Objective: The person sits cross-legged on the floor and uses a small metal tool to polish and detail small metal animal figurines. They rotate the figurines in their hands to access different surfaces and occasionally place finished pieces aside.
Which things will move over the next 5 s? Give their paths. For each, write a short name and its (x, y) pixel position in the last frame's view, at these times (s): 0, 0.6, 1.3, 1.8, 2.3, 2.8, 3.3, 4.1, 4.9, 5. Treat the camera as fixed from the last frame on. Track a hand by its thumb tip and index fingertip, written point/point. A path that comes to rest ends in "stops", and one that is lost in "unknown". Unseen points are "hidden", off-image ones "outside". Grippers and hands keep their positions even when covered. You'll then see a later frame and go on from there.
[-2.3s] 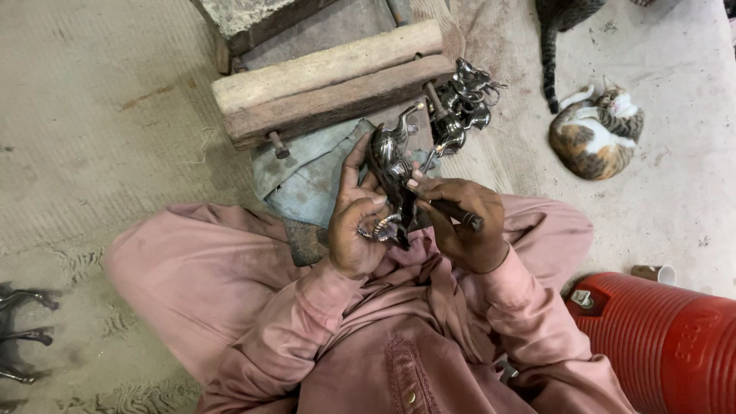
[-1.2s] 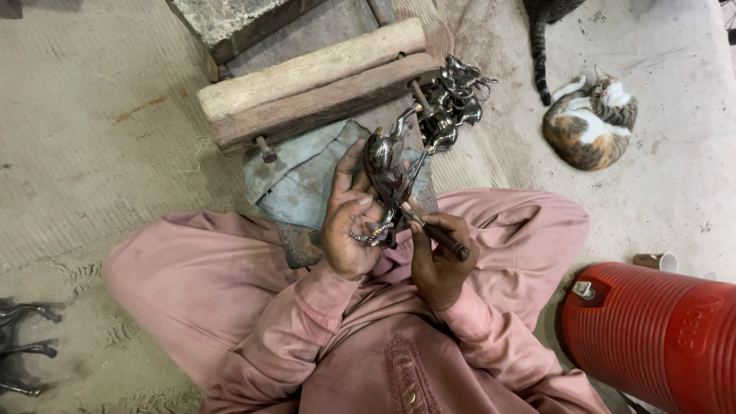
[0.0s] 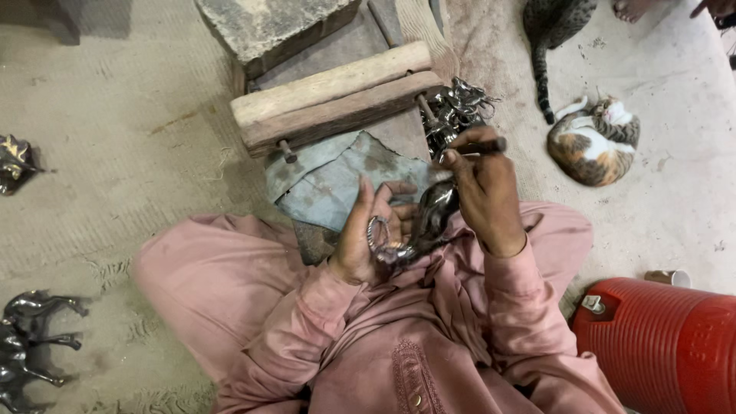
dark metal antelope figurine with curved horns: (428, 221) (423, 215) (408, 206) (394, 206) (390, 208) (393, 207) (390, 204) (390, 205) (395, 203) (398, 203)
small metal hand tool with dark handle: (474, 148) (501, 256) (459, 220) (430, 215) (430, 215) (433, 210) (428, 214) (428, 224) (441, 206) (443, 202)
left hand: (361, 178)/(415, 188) (366, 177)/(393, 160) (385, 170)/(399, 172) (376, 171)/(393, 174) (372, 173)/(388, 178) (373, 174)/(391, 179) (373, 174)/(387, 175) (376, 175)/(389, 180) (377, 170)/(388, 170) (378, 170)/(390, 173)
right hand: (457, 153)/(455, 150) (476, 216)/(492, 216) (435, 209)/(442, 207) (402, 204)/(413, 197) (399, 209)/(411, 198) (406, 209)/(414, 197) (409, 213)/(415, 199) (410, 224)/(415, 211) (411, 201)/(420, 195) (411, 200)/(422, 193)

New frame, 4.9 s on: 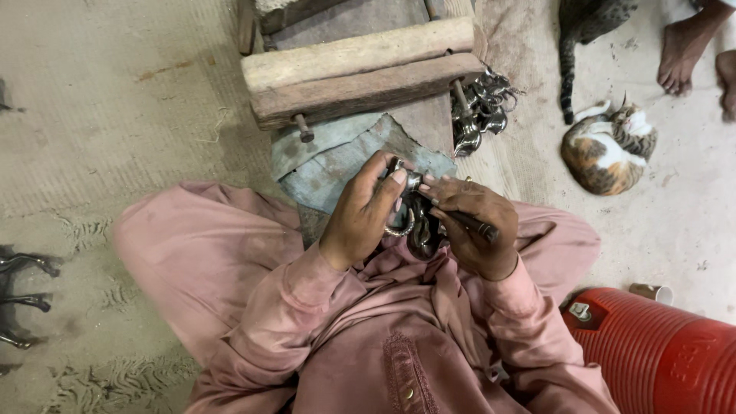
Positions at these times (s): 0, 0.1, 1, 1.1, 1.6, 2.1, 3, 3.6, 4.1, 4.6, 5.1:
small metal hand tool with dark handle: (466, 220) (469, 215) (472, 211) (469, 211) (467, 227) (472, 223) (470, 235) (467, 260) (458, 260) (455, 280) (450, 317)
left hand: (401, 173)/(412, 172) (402, 171)/(413, 174) (405, 171)/(414, 173) (405, 173)/(414, 174) (404, 179)/(414, 174) (405, 178)/(414, 173) (407, 182)/(414, 176) (403, 176)/(411, 170) (403, 173)/(410, 169) (398, 175)/(407, 174) (384, 159)/(389, 148)
right hand: (433, 209)/(444, 204) (433, 208)/(447, 202) (440, 204)/(452, 195) (440, 206)/(451, 197) (442, 220)/(453, 212) (446, 217)/(458, 208) (445, 227)/(458, 218) (446, 244)/(465, 242) (444, 236)/(457, 244) (435, 255)/(446, 257) (435, 298)/(449, 298)

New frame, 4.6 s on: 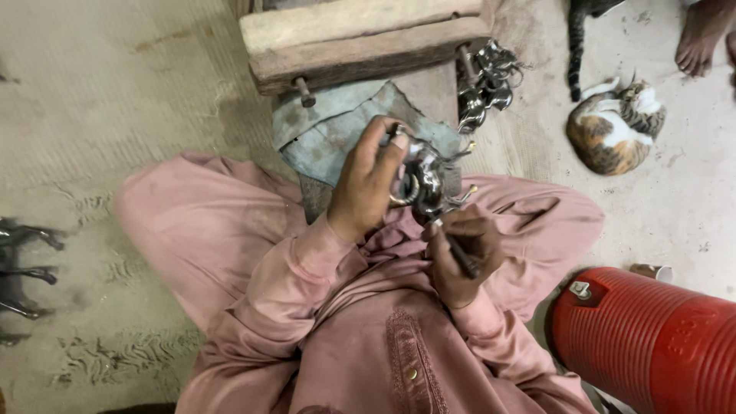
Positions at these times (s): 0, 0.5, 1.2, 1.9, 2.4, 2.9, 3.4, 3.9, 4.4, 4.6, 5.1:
dark metal antelope figurine with curved horns: (424, 176) (424, 173) (440, 140) (435, 104) (430, 101) (432, 104) (429, 106) (431, 111) (416, 121) stops
small metal hand tool with dark handle: (457, 251) (451, 289) (475, 270) (506, 129) (498, 126) (494, 125) (498, 124) (497, 164) (487, 146) (479, 136) (480, 120)
left hand: (399, 140)/(408, 141) (384, 127)/(389, 116) (457, 64)/(435, 60) (451, 23)/(442, 38) (445, 24)/(439, 44) (443, 21)/(437, 45) (445, 19)/(438, 42) (443, 21)/(438, 45) (406, 38)/(410, 55) (399, 42)/(405, 58) (399, 42)/(402, 58)
right hand: (436, 226)/(448, 228) (436, 271)/(450, 269) (458, 257)/(467, 247) (477, 132)/(484, 112) (464, 130)/(477, 110) (460, 128)/(470, 111) (462, 130)/(468, 115) (467, 163)/(477, 153) (457, 144)/(467, 132) (449, 137)/(457, 123) (445, 127)/(453, 115)

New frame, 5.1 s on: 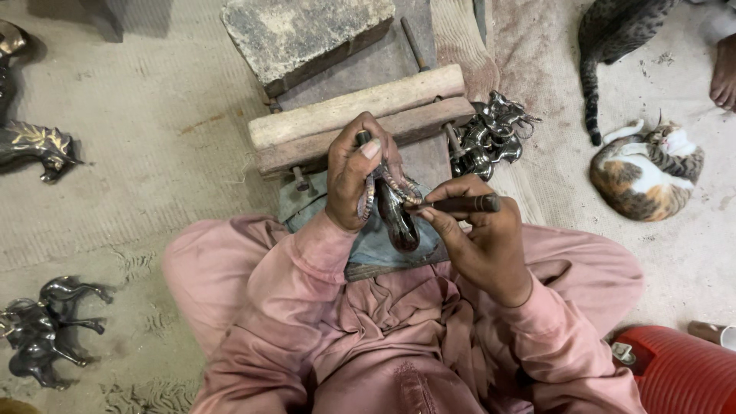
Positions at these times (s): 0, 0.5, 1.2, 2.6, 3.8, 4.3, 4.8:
small metal hand tool with dark handle: (458, 205) (462, 218) (467, 259) (458, 202) (468, 229) (470, 253) (484, 252)
left hand: (372, 145)/(380, 153) (369, 143)/(381, 152) (368, 146)/(382, 153) (364, 150)/(374, 155) (366, 152)/(378, 155) (366, 149)/(377, 155) (379, 158)/(388, 165)
right hand: (424, 211)/(431, 200) (430, 223)/(437, 212) (433, 256)/(443, 244) (427, 211)/(431, 203) (439, 236)/(442, 224) (442, 255)/(448, 245) (464, 245)/(468, 239)

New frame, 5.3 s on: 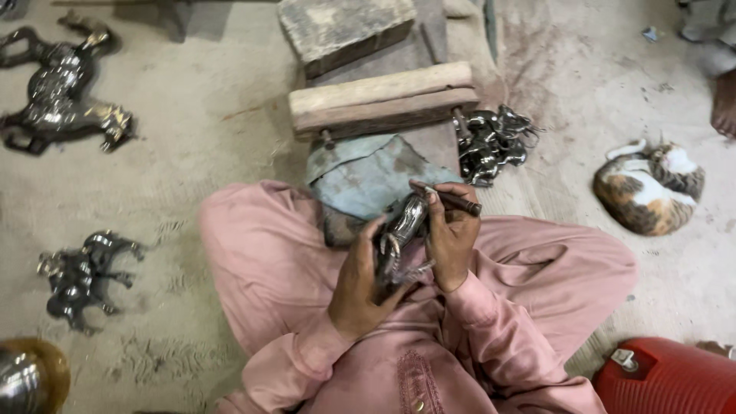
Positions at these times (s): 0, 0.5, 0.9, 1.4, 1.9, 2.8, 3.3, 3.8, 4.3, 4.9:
dark metal antelope figurine with curved horns: (403, 232) (408, 250) (395, 263) (403, 273) (403, 274) (404, 277) (403, 275) (395, 271) (393, 271) (389, 275)
small metal hand tool with dark handle: (451, 199) (460, 224) (444, 242) (457, 283) (459, 270) (463, 273) (461, 291) (453, 285) (447, 299) (447, 261)
left hand: (421, 279)/(383, 214) (432, 293)/(388, 231) (435, 323)/(384, 249) (432, 307)/(386, 246) (427, 300)/(385, 246) (431, 312)/(390, 249) (431, 308)/(385, 245) (420, 300)/(379, 237) (416, 297)/(377, 237) (406, 303)/(374, 245)
right hand: (431, 196)/(435, 191) (437, 223)/(443, 216) (425, 239)/(432, 230) (432, 276)/(445, 270) (431, 270)/(439, 266) (432, 276)/(449, 275) (435, 294)/(439, 286) (425, 288)/(434, 284) (425, 300)/(432, 297) (416, 260)/(425, 256)

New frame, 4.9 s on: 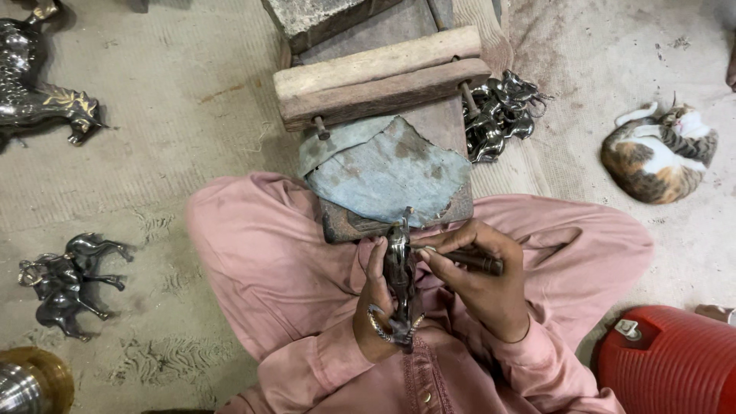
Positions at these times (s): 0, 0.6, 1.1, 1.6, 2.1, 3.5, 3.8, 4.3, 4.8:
dark metal antelope figurine with curved horns: (399, 271) (398, 273) (391, 268) (389, 265) (386, 253) (423, 174) (422, 174) (425, 176) (423, 168)
small metal hand tool with dark handle: (463, 258) (464, 263) (453, 271) (451, 278) (464, 276) (473, 194) (472, 193) (474, 198) (458, 194)
left hand: (418, 299)/(382, 241) (425, 305)/(383, 242) (404, 272)/(371, 232) (396, 281)/(372, 229) (412, 283)/(375, 218) (414, 149)/(418, 153) (413, 149)/(417, 150) (411, 150)/(421, 148) (402, 152)/(417, 150)
right hand: (430, 257)/(439, 253) (435, 267)/(449, 257) (422, 272)/(432, 272) (424, 282)/(430, 279) (433, 270)/(438, 270) (445, 185)/(454, 185) (447, 186)/(450, 182) (447, 194)/(449, 185) (435, 178)/(442, 174)

